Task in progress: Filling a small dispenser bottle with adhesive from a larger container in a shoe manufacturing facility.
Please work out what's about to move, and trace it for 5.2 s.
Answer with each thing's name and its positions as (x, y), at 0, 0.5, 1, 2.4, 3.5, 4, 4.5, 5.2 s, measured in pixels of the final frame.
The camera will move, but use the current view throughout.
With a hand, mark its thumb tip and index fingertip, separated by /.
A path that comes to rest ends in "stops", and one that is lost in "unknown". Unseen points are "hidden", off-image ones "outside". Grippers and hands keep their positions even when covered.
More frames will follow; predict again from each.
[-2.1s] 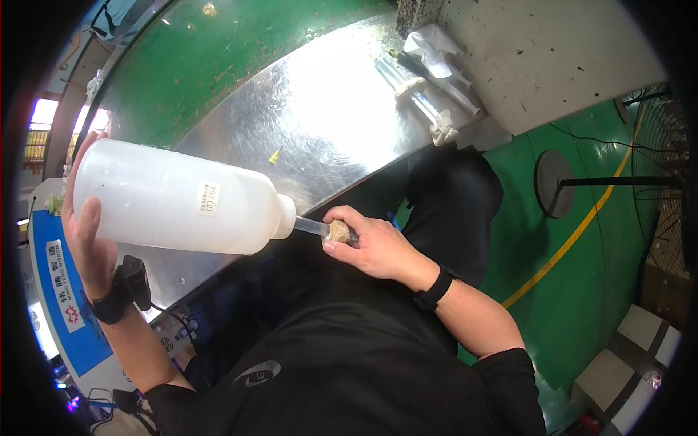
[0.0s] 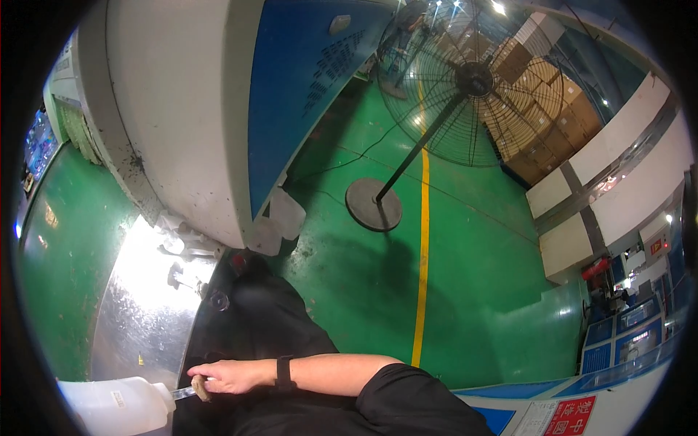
right hand: (206, 386)/(188, 373) (210, 387)/(189, 377) (205, 389)/(191, 380) (210, 398)/(198, 379) (213, 400)/(200, 384) (212, 392)/(193, 379) (206, 389)/(201, 373) (216, 392)/(198, 373)

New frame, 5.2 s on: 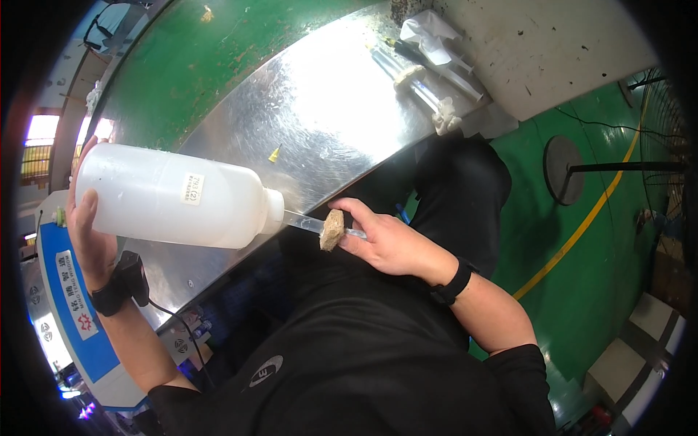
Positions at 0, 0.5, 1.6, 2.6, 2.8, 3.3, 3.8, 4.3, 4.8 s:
large white plastic bottle: (177, 197) hidden (180, 201) (178, 198) (175, 200) (175, 199) (186, 201) (203, 208) (200, 202)
clear syringe with tape-wrapped flange: (324, 228) (325, 228) (325, 230) (323, 230) (321, 230) (321, 229) (325, 229) (311, 219) (341, 216)
right hand: (343, 241)/(336, 207) (335, 255)/(330, 214) (327, 247)/(331, 222) (336, 241)/(323, 215) (336, 240)/(323, 213) (334, 238)/(328, 211) (351, 241)/(337, 209) (353, 231)/(327, 190) (381, 232)/(349, 187)

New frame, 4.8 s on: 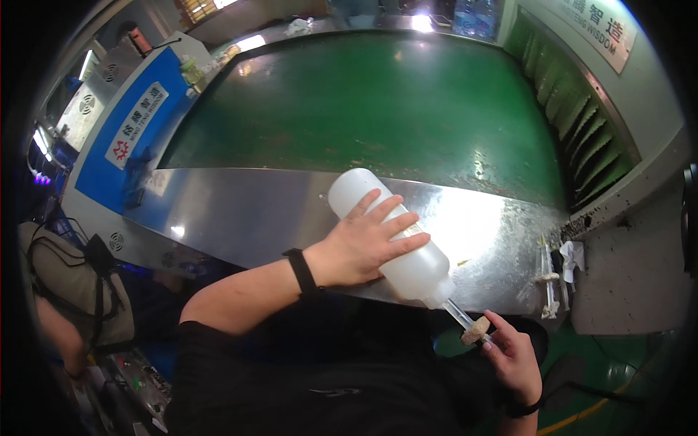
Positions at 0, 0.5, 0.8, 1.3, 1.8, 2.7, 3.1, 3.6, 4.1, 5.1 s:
large white plastic bottle: (393, 237) (329, 184) (275, 176) stops
clear syringe with tape-wrapped flange: (469, 324) (505, 315) (484, 292) (456, 302) (412, 314) (395, 321) (438, 343) (422, 361) hidden hidden
crumpled white tissue: (571, 258) (571, 258) (571, 258) (571, 258) (571, 258) (563, 247) (551, 302) (458, 345) (448, 345) (439, 344)
left hand: (385, 267)/(426, 237) (324, 230)/(312, 176) (268, 194)/(254, 159) (298, 307)/(305, 257) (417, 317)/(437, 316) (400, 328)/(412, 322) (439, 342)/(448, 335) (433, 356)/(438, 353) (422, 363)/(425, 353) (417, 357)/(426, 346)
right hand: (484, 347)/(487, 312) (505, 348)/(526, 299) (482, 329)/(497, 285) (461, 337)/(455, 295) (498, 334)/(503, 315) (564, 253)/(569, 256) (561, 312)/(563, 306) (464, 357)/(464, 348) (449, 360)/(453, 348) (444, 357)/(442, 348)

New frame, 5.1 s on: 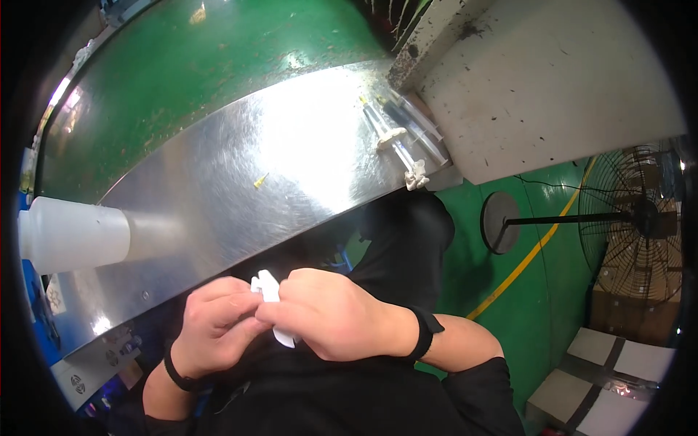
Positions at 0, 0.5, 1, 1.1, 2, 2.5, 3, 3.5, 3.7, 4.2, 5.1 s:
clear syringe with tape-wrapped flange: hidden (251, 284) (205, 296) (205, 295) (233, 291) (249, 288) (266, 296) (199, 285) (196, 288) (208, 275) (199, 299)
crumpled white tissue: (273, 303) (331, 231) (410, 111) (415, 102) stops
yellow dispensing needle tip: (261, 182) (261, 182) (261, 182) (261, 182) (244, 268) (223, 255) (201, 239) (178, 221) (172, 216) (192, 216) (172, 242)
left hand: (267, 327)/(266, 310) (255, 293)/(249, 274) (211, 296)/(209, 286) (209, 297)/(208, 287) (239, 300)/(238, 283) (252, 298)/(245, 283) (265, 311)/(261, 295) (171, 268)/(213, 270) (162, 264)/(206, 280) (166, 276)/(225, 253) (148, 317)/(215, 285)
right hand: (288, 316)/(267, 313) (351, 211)/(345, 172) (378, 121)/(382, 108) (356, 140)/(360, 133) (261, 267)/(255, 258) (280, 284)/(290, 281) (300, 299)/(298, 291) (260, 356)/(204, 299) (251, 363)/(191, 313) (240, 313)/(195, 313) (238, 306)/(190, 333)

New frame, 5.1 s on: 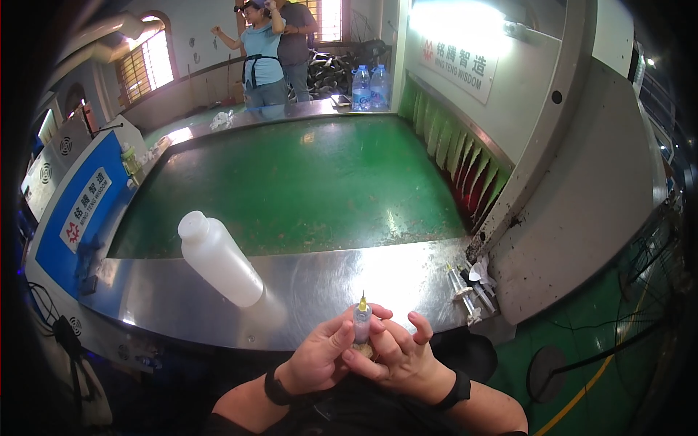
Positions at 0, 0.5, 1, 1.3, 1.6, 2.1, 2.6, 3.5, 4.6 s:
clear syringe with tape-wrapped flange: (362, 332) (361, 322) (367, 321) (370, 321) (374, 318) (376, 323) (388, 320) (366, 326) (361, 326)
yellow dispensing needle tip: (363, 302) (362, 287) (368, 285) (373, 286) (376, 282) (381, 290) (400, 284) (368, 291) (362, 296)
left hand: (343, 324)/(382, 324) (345, 310)/(384, 311) (350, 312)/(389, 318) (351, 315)/(390, 316) (355, 313)/(393, 310) (355, 319)/(395, 316) (365, 318)/(401, 315) (349, 322)/(379, 337) (339, 325)/(385, 320)
right hand: (365, 353)/(340, 350) (367, 346)/(342, 343) (370, 344)/(345, 345) (370, 346)/(347, 345) (372, 344)/(349, 343) (375, 349)/(349, 348) (373, 349)/(358, 351) (368, 350)/(341, 352) (367, 347)/(337, 356)

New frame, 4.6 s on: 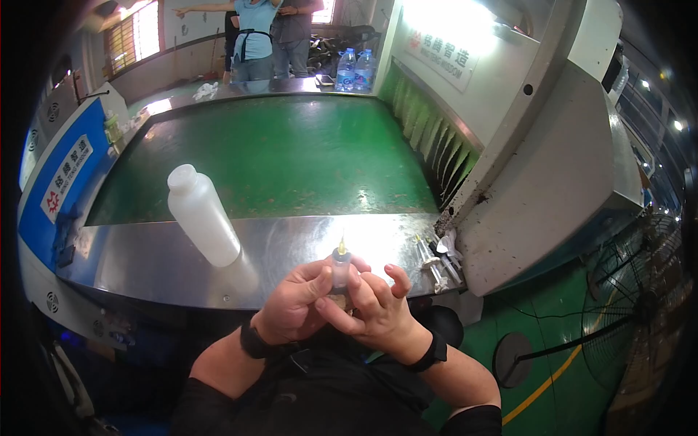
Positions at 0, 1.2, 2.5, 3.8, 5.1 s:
large white plastic bottle: (204, 217) (204, 217) (192, 221) (540, 322) hidden
clear syringe with tape-wrapped flange: (339, 276) (393, 293) (380, 266) hidden hidden
yellow dispensing needle tip: (341, 246) (389, 265) (379, 231) hidden hidden
left hand: (321, 269)/(362, 270) (196, 260)/(170, 228) (205, 253)/(193, 228) (521, 346)/(516, 337) unknown
right hand: (343, 302)/(316, 305) (392, 339)/(388, 285) (379, 307)/(375, 260) (553, 388)/(550, 390) unknown

